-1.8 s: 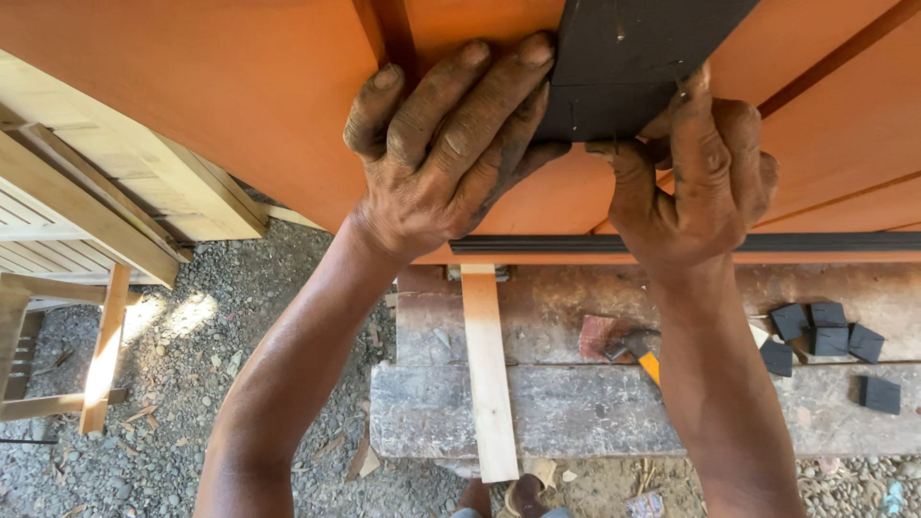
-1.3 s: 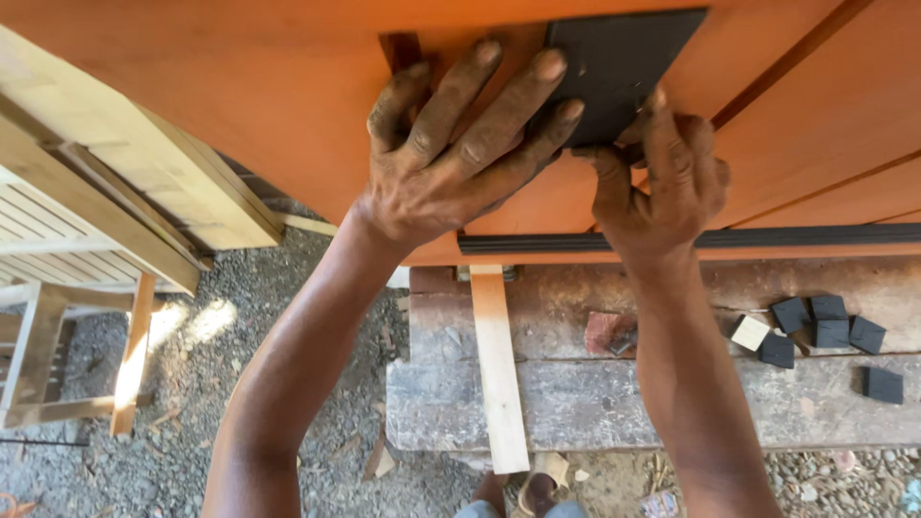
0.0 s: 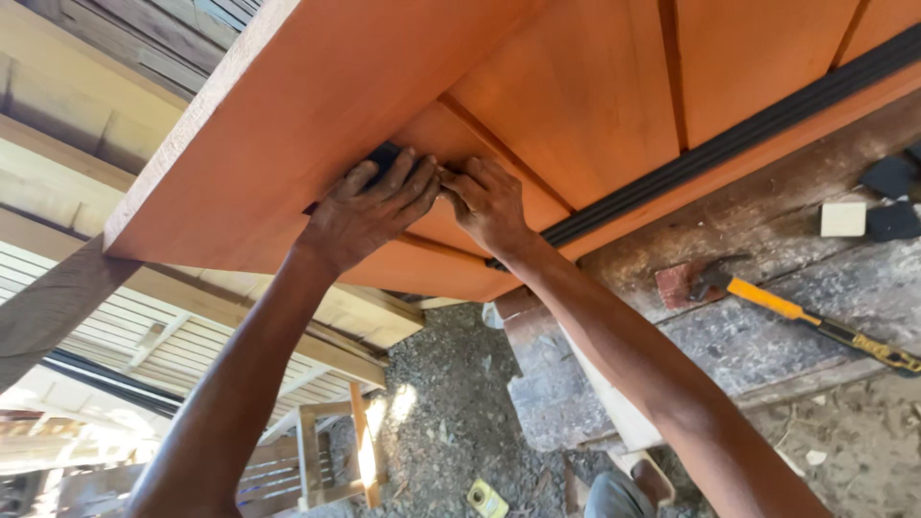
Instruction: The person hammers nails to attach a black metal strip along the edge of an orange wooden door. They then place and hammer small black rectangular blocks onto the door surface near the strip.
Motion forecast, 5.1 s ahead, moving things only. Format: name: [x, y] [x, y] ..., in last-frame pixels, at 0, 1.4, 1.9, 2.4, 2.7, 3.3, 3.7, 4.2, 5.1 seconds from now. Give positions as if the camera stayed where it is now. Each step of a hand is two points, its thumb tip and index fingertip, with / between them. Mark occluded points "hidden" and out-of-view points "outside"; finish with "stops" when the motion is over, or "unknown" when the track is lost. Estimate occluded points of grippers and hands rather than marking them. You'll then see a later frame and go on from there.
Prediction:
claw hammer with yellow handle: [784, 308] [784, 308] [764, 344] [609, 345] [506, 246] [502, 263] [504, 259] [490, 250] [488, 194]
small black square block: [429, 173] [443, 196] [450, 182] stops
black rectangular spacer block: [383, 158] [387, 155] [390, 143] [403, 128] [408, 116] [409, 117] [409, 115] [408, 117] [410, 123]
left hand: [405, 206]/[427, 177] [403, 215]/[446, 178] [398, 203]/[445, 171] [414, 179]/[456, 158] [410, 172]/[466, 152] [412, 175]/[466, 150] [411, 171]/[467, 147] [420, 172]/[468, 147] [421, 174]/[470, 150]
right hand: [438, 188]/[443, 178] [801, 293]/[846, 272] [745, 367]/[758, 367] [542, 360]/[552, 347] [457, 306]/[461, 282] [441, 293]/[450, 274] [443, 283]/[452, 270] [434, 278]/[442, 267] [444, 256]/[447, 252]

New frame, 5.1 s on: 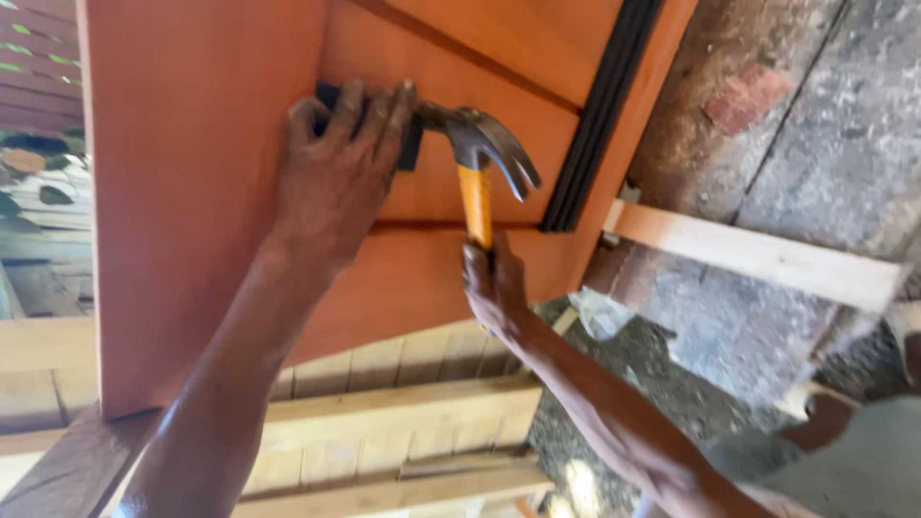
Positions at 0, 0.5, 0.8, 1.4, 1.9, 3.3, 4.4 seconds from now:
claw hammer with yellow handle: [475, 190] [470, 203] [538, 258] [450, 231] [492, 243] [460, 217] [875, 111]
small black square block: [410, 144] [412, 149] [414, 142] [409, 130] [410, 136] [409, 128] [385, 158]
black rectangular spacer block: [330, 101] [334, 100] [332, 96] [331, 94] [331, 90] hidden [353, 211]
left hand: [379, 154]/[401, 85] [384, 146]/[404, 70] [377, 154]/[394, 71] [373, 150]/[378, 77] [382, 145]/[378, 70] [368, 166]/[377, 68] [399, 242]/[405, 216]
right hand: [469, 251]/[470, 247] [468, 254]/[471, 251] [500, 302]/[497, 280] [455, 284]/[461, 276] [468, 276]/[471, 270] [468, 267]/[475, 260] [884, 137]/[914, 124]

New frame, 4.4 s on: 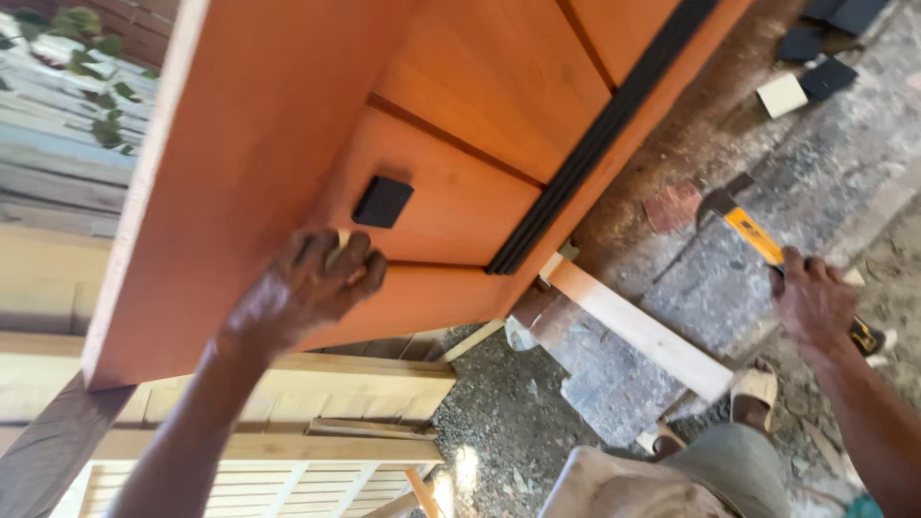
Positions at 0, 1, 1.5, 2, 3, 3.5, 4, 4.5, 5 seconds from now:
claw hammer with yellow handle: [770, 250] [731, 229] stops
black rectangular spacer block: [340, 245] [584, 278] [658, 203] [707, 189] [660, 180] [740, 202] [761, 207] [674, 247] hidden
left hand: [372, 278]/[384, 261] [502, 297]/[491, 273] [372, 238]/[357, 230] [367, 255]/[361, 256] [384, 233]/[379, 237] [386, 246]/[363, 233] [396, 248]/[352, 241] [638, 266]/[645, 215] [545, 224]/[583, 178]
right hand: [772, 270]/[793, 268] [650, 264]/[651, 247] [688, 188]/[679, 186] [739, 175]/[735, 180] [689, 171]/[669, 168] [772, 200]/[752, 195] [794, 206]/[779, 200] [708, 243]/[693, 228] [630, 202]/[624, 186]

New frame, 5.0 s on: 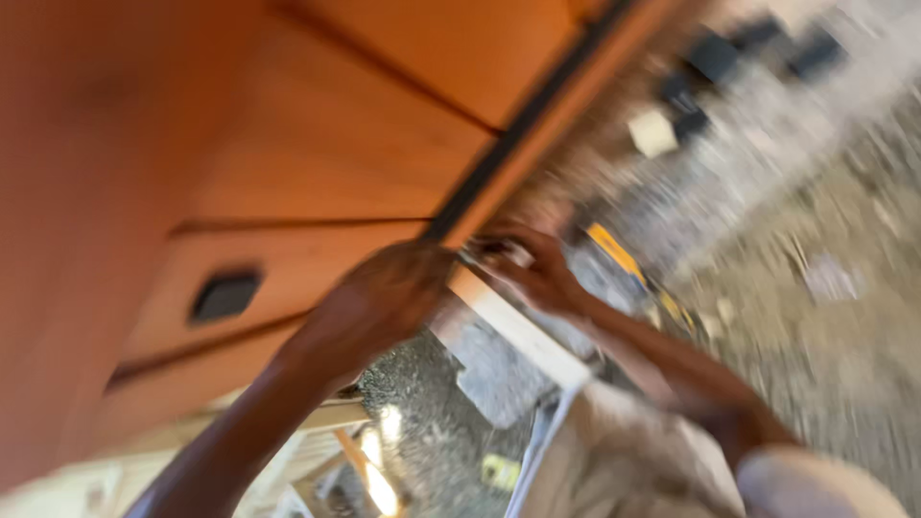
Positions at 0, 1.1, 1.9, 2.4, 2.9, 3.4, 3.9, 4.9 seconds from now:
black rectangular spacer block: hidden [291, 158] [271, 154] [260, 153] [278, 157] stops
small black square block: [816, 55] [620, 214] [323, 170] [311, 165] [325, 168] [318, 170] stops
left hand: [407, 302]/[443, 259] [257, 199]/[292, 130] [236, 168]/[266, 130] [228, 177]/[258, 118] [260, 198]/[291, 123] [258, 192]/[281, 132] [261, 190]/[283, 126] [255, 183]/[281, 124]
right hand: [502, 258]/[497, 242] [582, 242]/[603, 224] [314, 193]/[331, 162] [287, 192]/[309, 162] [289, 193]/[347, 153] [288, 197]/[343, 154] [285, 196]/[335, 149] [287, 196]/[333, 130]

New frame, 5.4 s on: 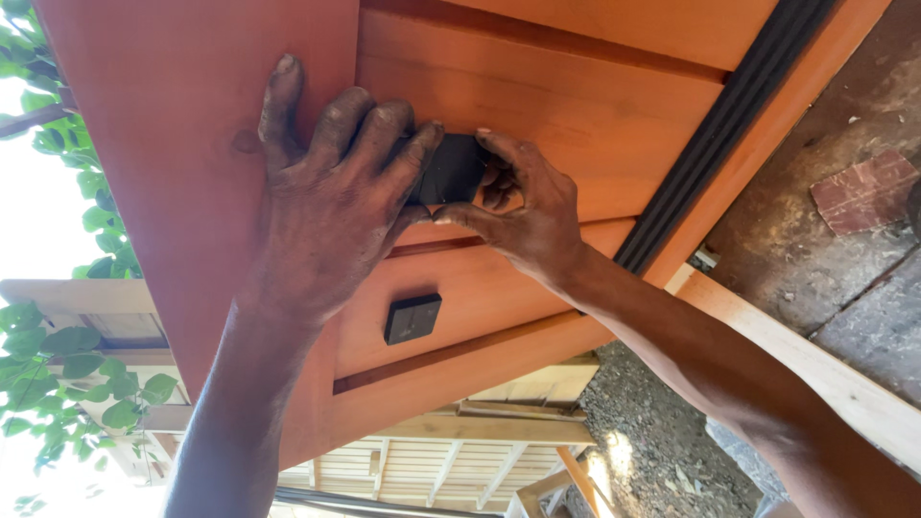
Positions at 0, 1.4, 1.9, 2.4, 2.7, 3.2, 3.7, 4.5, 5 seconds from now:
black rectangular spacer block: [423, 176] [405, 161] [384, 164] [377, 166] [395, 166] [402, 163] [423, 162] [432, 170] [456, 165]
small black square block: [455, 170] [446, 159] [439, 161] [437, 157] [438, 158] [444, 159] [450, 156] [458, 157] [479, 160]
left hand: [416, 199]/[430, 126] [404, 211]/[421, 122] [281, 173]/[271, 77] [341, 192]/[374, 98] [383, 206]/[389, 118] [386, 200]/[397, 117] [420, 205]/[431, 117] [427, 195]/[438, 132] [444, 186]/[459, 134]
right hand: [445, 221]/[480, 135] [458, 201]/[478, 121] [456, 201]/[478, 122] [456, 199]/[478, 117] [455, 200]/[475, 119] [456, 197]/[478, 119] [459, 199]/[478, 118] [501, 232]/[525, 139] outside

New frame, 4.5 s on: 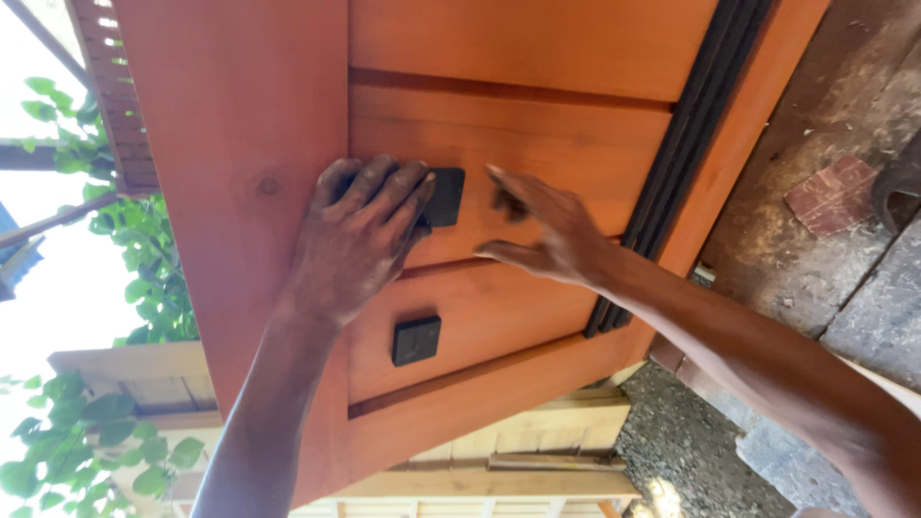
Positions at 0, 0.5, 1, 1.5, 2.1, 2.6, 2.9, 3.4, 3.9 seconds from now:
claw hammer with yellow handle: [898, 187] outside outside [598, 307] [578, 282] [567, 303] [569, 300] [511, 255] [557, 276]
black rectangular spacer block: [423, 209] [440, 201] [425, 207] hidden hidden hidden hidden [361, 177] [365, 175]
left hand: [422, 231]/[426, 179] [435, 222]/[441, 177] [428, 221]/[436, 160] [417, 217]/[432, 163] [413, 224]/[432, 168] [410, 222]/[431, 167] [420, 229]/[432, 167] [415, 221]/[427, 152] [420, 224]/[431, 153]
right hand: [491, 259]/[501, 178] outside [889, 318]/outside [585, 330]/[586, 305] [566, 311]/[569, 285] [551, 300]/[549, 279] [549, 312]/[550, 288] [528, 289]/[532, 276] [547, 295]/[544, 281]

